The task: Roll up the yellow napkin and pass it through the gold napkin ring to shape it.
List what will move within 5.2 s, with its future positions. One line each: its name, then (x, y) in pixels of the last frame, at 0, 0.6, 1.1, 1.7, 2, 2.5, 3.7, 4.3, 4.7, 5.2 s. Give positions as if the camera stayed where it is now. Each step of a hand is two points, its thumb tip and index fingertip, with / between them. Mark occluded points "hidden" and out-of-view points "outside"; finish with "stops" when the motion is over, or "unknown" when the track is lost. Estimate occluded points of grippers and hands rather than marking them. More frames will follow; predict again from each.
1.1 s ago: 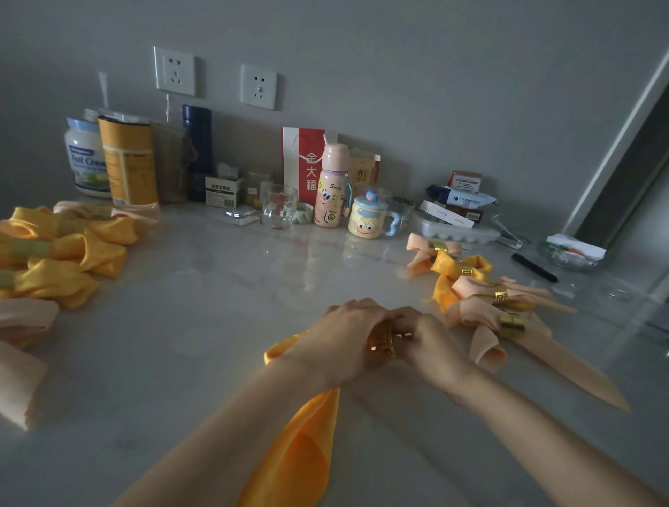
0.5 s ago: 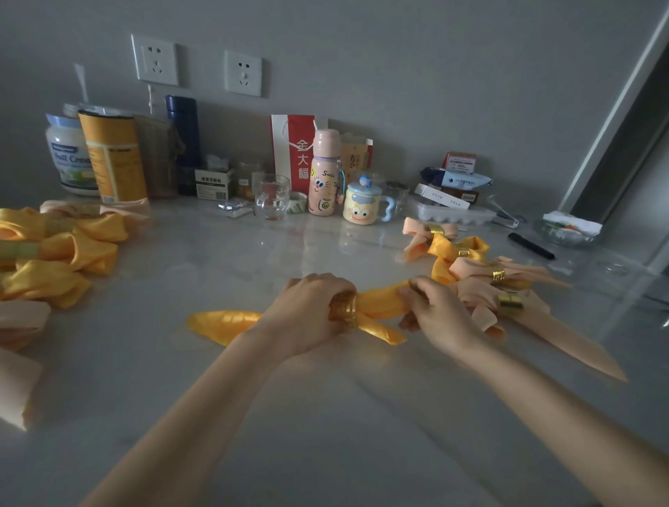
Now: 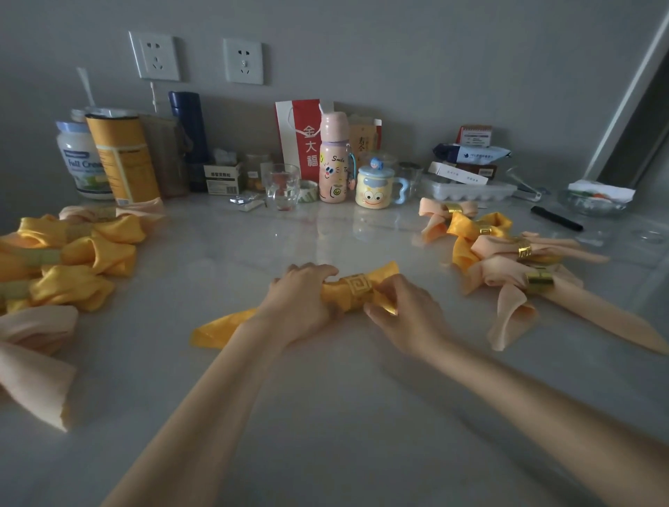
yellow satin napkin: (337, 296) (367, 296) (366, 297) (367, 311) (361, 292) (369, 279) (382, 281) (346, 246) (369, 217) (368, 227)
gold napkin ring: (358, 286) (349, 294) (344, 290) (345, 298) (349, 272) (357, 244) (368, 252) (370, 248) (384, 224) (382, 236)
left hand: (338, 303)/(338, 265) (351, 296)/(352, 271) (347, 299)/(342, 265) (317, 301)/(293, 298) (328, 278)/(326, 297) (403, 301)/(348, 247) (352, 223)/(364, 244) (336, 204)/(356, 218) (413, 284)/(365, 225) (375, 277)/(366, 241)
right hand: (366, 300)/(377, 286) (391, 295)/(388, 305) (414, 347)/(423, 349) (338, 290)/(342, 296) (336, 279)/(347, 265) (335, 252)/(352, 241) (351, 265)/(353, 263) (344, 271)/(354, 227) (352, 240)/(379, 206) (350, 249)/(368, 225)

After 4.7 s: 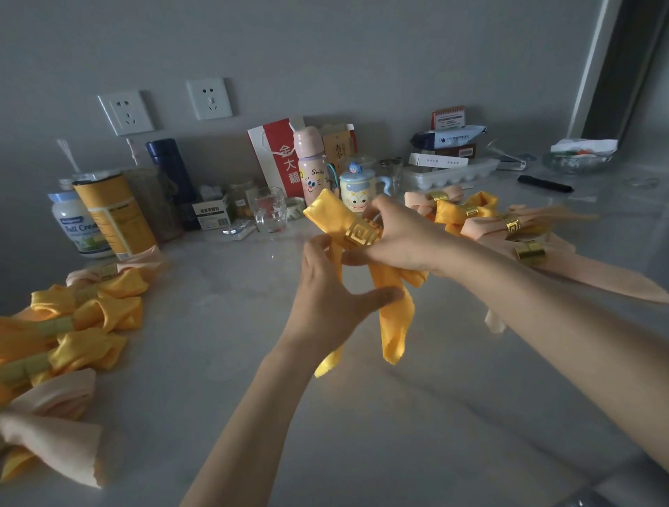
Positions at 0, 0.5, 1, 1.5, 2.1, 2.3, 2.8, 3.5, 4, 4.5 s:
yellow satin napkin: (345, 230) (347, 239) (361, 265) (347, 276) (367, 293) (370, 284) (292, 272) (298, 282) (308, 282) (315, 265)
gold napkin ring: (362, 233) (362, 245) (362, 244) (353, 252) (364, 269) (353, 262) (307, 261) (311, 274) (315, 274) (321, 260)
left hand: (398, 286)/(343, 238) (364, 285)/(348, 253) (350, 291)/(362, 241) (382, 269)/(366, 262) (374, 298)/(372, 282) (349, 223)/(362, 254) (280, 237)/(294, 252) (298, 262)/(296, 274) (300, 262)/(295, 277) (316, 276)/(268, 252)
right hand: (333, 256)/(355, 216) (332, 265)/(349, 236) (343, 250)/(344, 245) (326, 270)/(337, 252) (351, 265)/(345, 273) (347, 275)/(338, 253) (304, 280)/(309, 216) (324, 274)/(321, 264) (345, 275)/(327, 253) (339, 253)/(363, 230)

